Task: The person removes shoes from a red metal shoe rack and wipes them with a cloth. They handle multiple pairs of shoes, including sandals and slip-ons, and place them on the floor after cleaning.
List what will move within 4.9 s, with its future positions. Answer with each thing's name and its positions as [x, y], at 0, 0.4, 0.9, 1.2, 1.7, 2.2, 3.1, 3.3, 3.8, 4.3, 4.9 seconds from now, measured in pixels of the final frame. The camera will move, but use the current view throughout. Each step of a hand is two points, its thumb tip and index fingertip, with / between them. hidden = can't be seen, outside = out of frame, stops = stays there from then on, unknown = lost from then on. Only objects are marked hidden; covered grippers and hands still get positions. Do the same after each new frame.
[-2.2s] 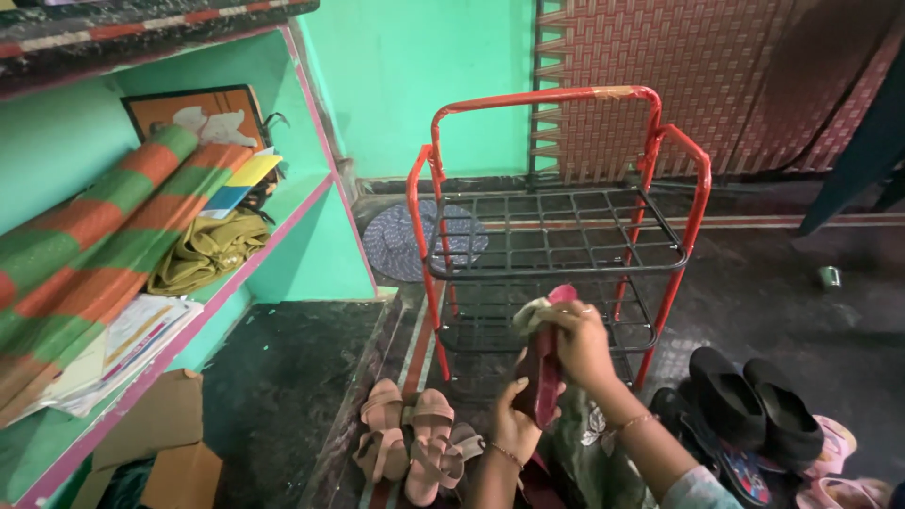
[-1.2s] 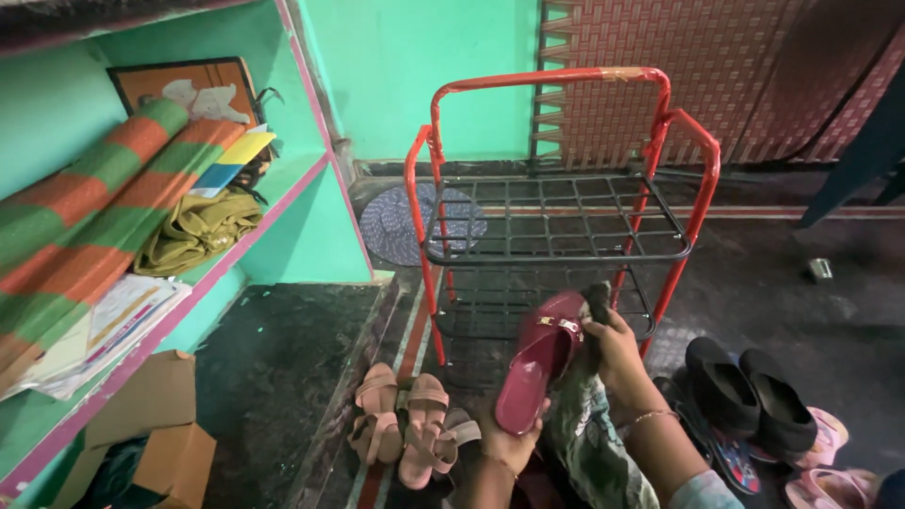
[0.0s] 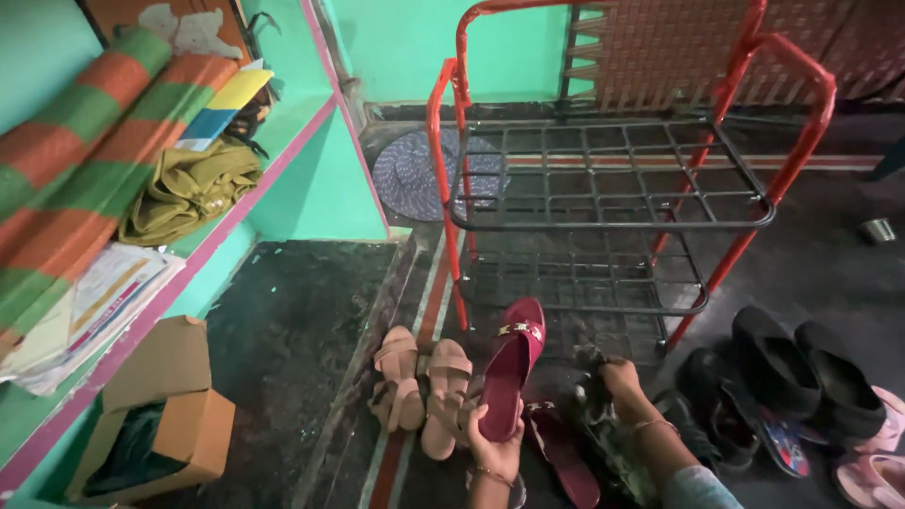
maroon slip-on sandal with gold buckle: [511, 369] [515, 359] [502, 377] [494, 386] [491, 352] [506, 327] [492, 303] [488, 305] [492, 317] stops
maroon slip-on sandal with gold buckle: [563, 454] [563, 454] [563, 454] [563, 454] [563, 454] [563, 454] [563, 454] [563, 454] [563, 454] [563, 454] [563, 375]
green leaf-print cloth: [604, 427] [607, 429] [614, 434] [605, 429] [594, 415] [597, 415] [591, 413] [595, 414] [616, 441] [645, 463] [644, 462]
left hand: [482, 406]/[497, 392] [489, 391]/[497, 382] [477, 409]/[474, 403] [476, 411]/[478, 408] [483, 361]/[483, 368] [493, 339]/[498, 330] [509, 350]/[497, 323] [518, 361]/[510, 352] [538, 429]/[528, 391] [537, 436]/[529, 435] [550, 360]/[550, 372]
right hand: [598, 368]/[592, 363] [594, 370]/[588, 363] [600, 367]/[594, 361] [582, 367]/[576, 360] [588, 371]/[582, 368] [590, 380]/[585, 376] [588, 380]/[583, 377] [592, 381]/[585, 375] [610, 387]/[605, 376] [662, 402]/[654, 390] [606, 371]/[605, 370]

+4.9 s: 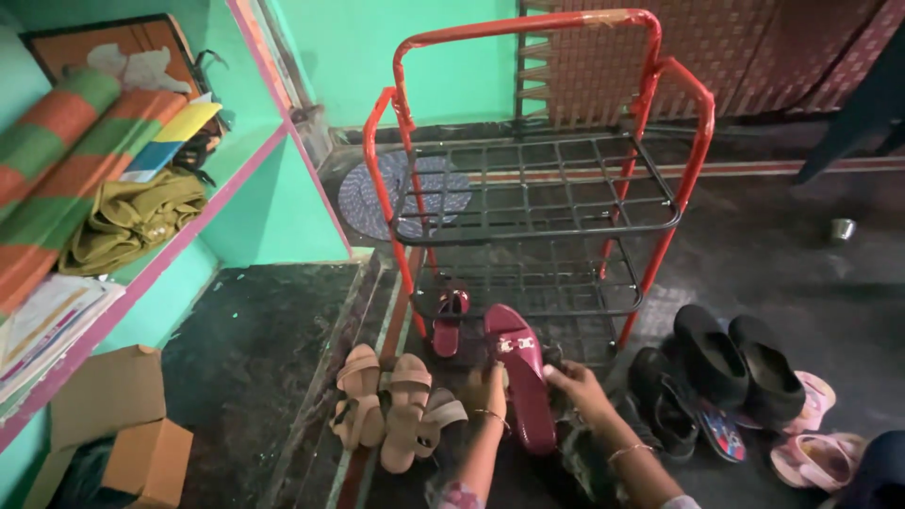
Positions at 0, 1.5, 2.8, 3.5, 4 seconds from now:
maroon slip-on sandal with gold buckle: [522, 378] [526, 325] [556, 347] [486, 307] [530, 323]
green leaf-print cloth: [588, 450] [582, 445] [581, 457] [590, 431] [569, 441]
left hand: [500, 361]/[502, 373] [517, 351]/[521, 342] [560, 382]/[554, 363] [466, 322]/[487, 320] [514, 343]/[531, 338]
right hand: [550, 367]/[551, 367] [536, 387]/[523, 352] [564, 369]/[560, 353] [522, 398]/[503, 377] [559, 383]/[543, 354]

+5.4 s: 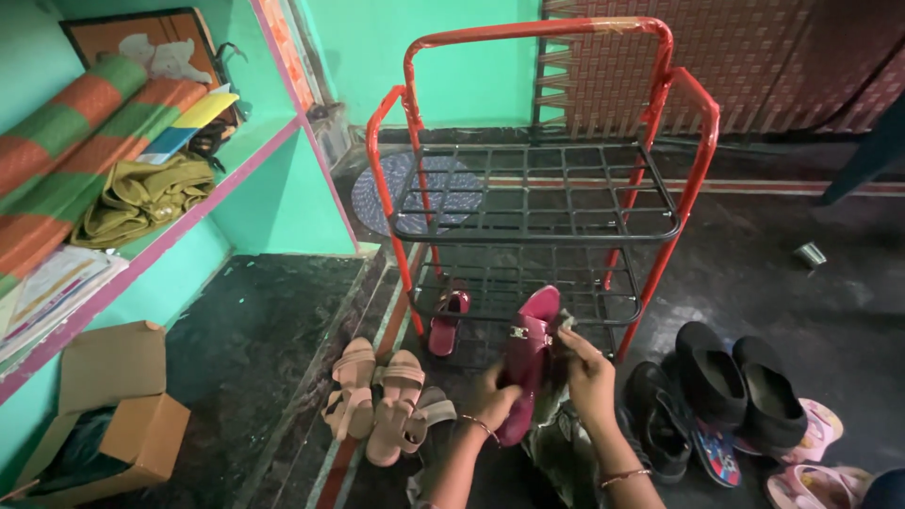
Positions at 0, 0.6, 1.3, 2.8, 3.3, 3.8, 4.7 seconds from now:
maroon slip-on sandal with gold buckle: [525, 363] [495, 384] [520, 412] [488, 403] [502, 408] [518, 411] [559, 408]
green leaf-print cloth: [563, 445] [591, 445] [611, 447] [607, 456] [646, 475] outside [718, 501]
left hand: [520, 389]/[519, 361] [493, 395]/[480, 382] [512, 413]/[502, 412] [487, 438]/[472, 394] [490, 440]/[481, 395] [505, 443]/[496, 398] [544, 443]/[533, 397]
right hand: [577, 359]/[564, 333] [528, 411]/[517, 378] [558, 416]/[557, 397] [517, 392]/[505, 369] [556, 412]/[557, 405] [613, 420]/[615, 410] [640, 415]/[641, 411]

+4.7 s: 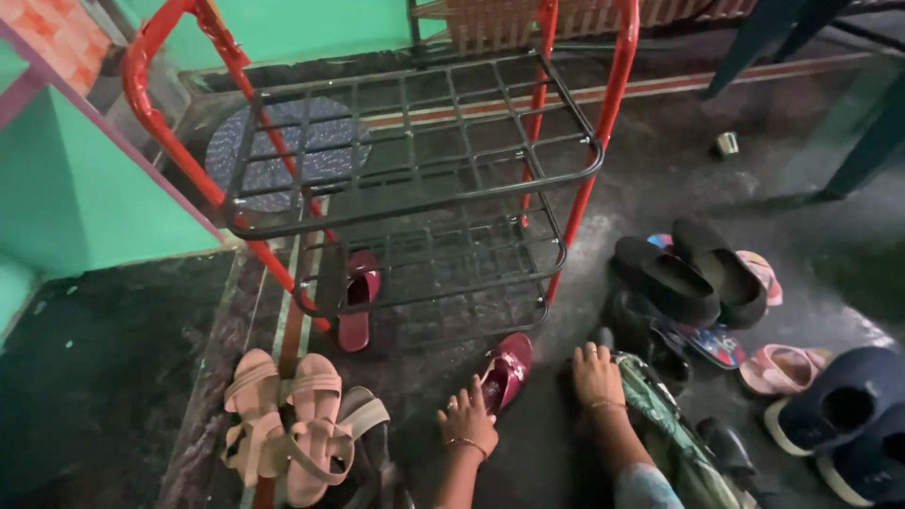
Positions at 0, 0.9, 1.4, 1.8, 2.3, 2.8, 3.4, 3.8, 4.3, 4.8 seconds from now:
maroon slip-on sandal with gold buckle: [501, 379] [495, 389] [488, 387] [490, 389] [489, 395] [497, 389] [505, 389] [508, 389] [503, 394] [496, 401]
green leaf-print cloth: [665, 431] [625, 403] [630, 401] [626, 406] [620, 401] [633, 407] [654, 434] [660, 407] [654, 411] [632, 405]
left hand: [492, 420]/[471, 375] [485, 423]/[472, 376] [476, 421]/[463, 375] [480, 423]/[466, 376] [480, 427]/[468, 380] [486, 427]/[476, 385] [495, 427]/[482, 384] [503, 422]/[489, 382] [495, 427]/[472, 387] [489, 428]/[468, 392]
right hand: [580, 364]/[581, 358] [531, 378]/[519, 358] [541, 355]/[535, 339] [524, 371]/[516, 361] [520, 367]/[518, 360] [531, 367]/[530, 358] [550, 341]/[555, 322] [545, 361]/[540, 337] [558, 366]/[558, 363] [530, 373]/[513, 356]

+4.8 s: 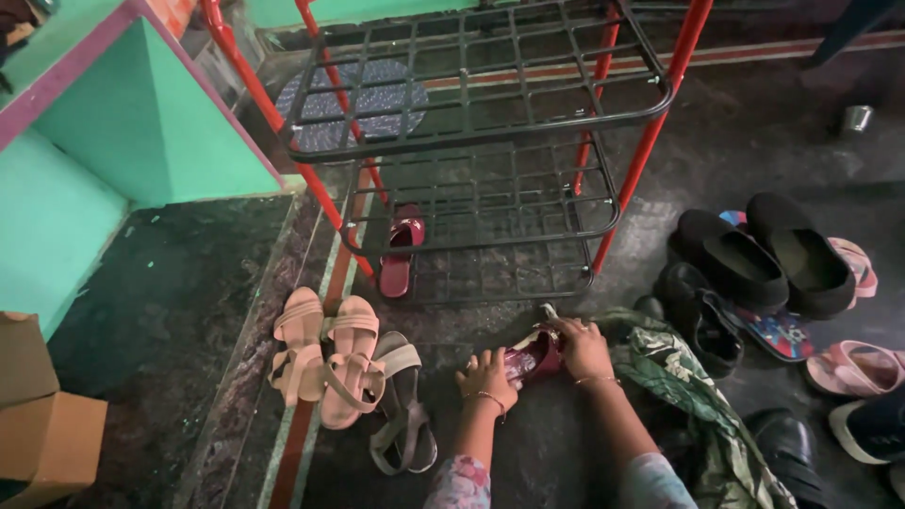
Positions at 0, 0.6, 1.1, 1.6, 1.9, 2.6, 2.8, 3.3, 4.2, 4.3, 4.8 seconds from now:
maroon slip-on sandal with gold buckle: [529, 359] [540, 344] [559, 354] [520, 344] [513, 357] [514, 355] [513, 358] [526, 337] [524, 339] [526, 338] [516, 357]
green leaf-print cloth: [676, 382] [702, 409] [686, 412] [693, 414] [661, 389] [657, 421] [644, 403] [640, 418] [640, 419] [631, 418] [655, 426]
left hand: [519, 384]/[501, 347] [543, 395]/[503, 345] [546, 416]/[538, 361] [501, 387]/[491, 382] [499, 386]/[492, 373] [494, 386]/[485, 379] [497, 388]/[484, 376] [474, 374]/[476, 377] [491, 384]/[483, 378] [484, 378]/[482, 378] [496, 386]/[488, 373]
right hand: [568, 337]/[552, 319] [588, 328]/[591, 328] [543, 383]/[543, 381] [574, 332]/[578, 316] [540, 340]/[537, 324] [542, 322]/[535, 305] [537, 324]/[530, 309] [519, 368]/[510, 351] [507, 387]/[502, 373] [510, 386]/[499, 371] [553, 356]/[542, 335]

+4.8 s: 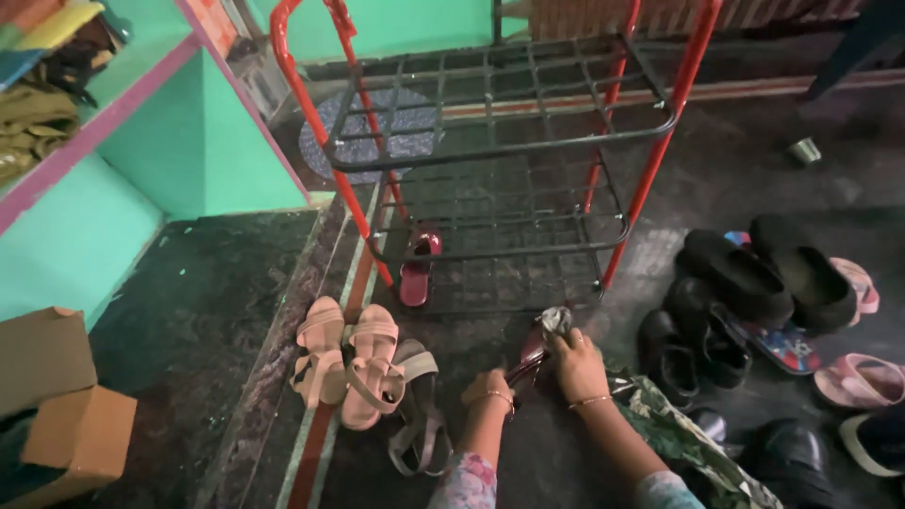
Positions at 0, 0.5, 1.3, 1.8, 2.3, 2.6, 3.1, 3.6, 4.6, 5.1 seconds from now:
maroon slip-on sandal with gold buckle: [529, 359] [544, 358] [558, 370] [562, 371] [552, 369] [571, 350] [586, 346] [565, 366] [556, 363] [558, 362]
green leaf-print cloth: [662, 421] [669, 433] [680, 442] [691, 438] [688, 443] [654, 418] [649, 412] [699, 453] [685, 442] [698, 449]
left hand: [510, 385]/[502, 374] [526, 370]/[517, 388] [543, 408]/[509, 373] [530, 401]/[518, 359] [532, 415]/[509, 376] [527, 406]/[503, 378] [530, 403]/[509, 370] [533, 403]/[506, 369] stops
right hand: [565, 356]/[554, 336] [579, 363]/[569, 348] [593, 353]/[602, 353] [632, 321]/[629, 318] [563, 347]/[572, 342] [530, 394]/[529, 389] [524, 395]/[511, 385] [601, 347]/[589, 334] [577, 342]/[565, 329] [602, 331]/[589, 311]

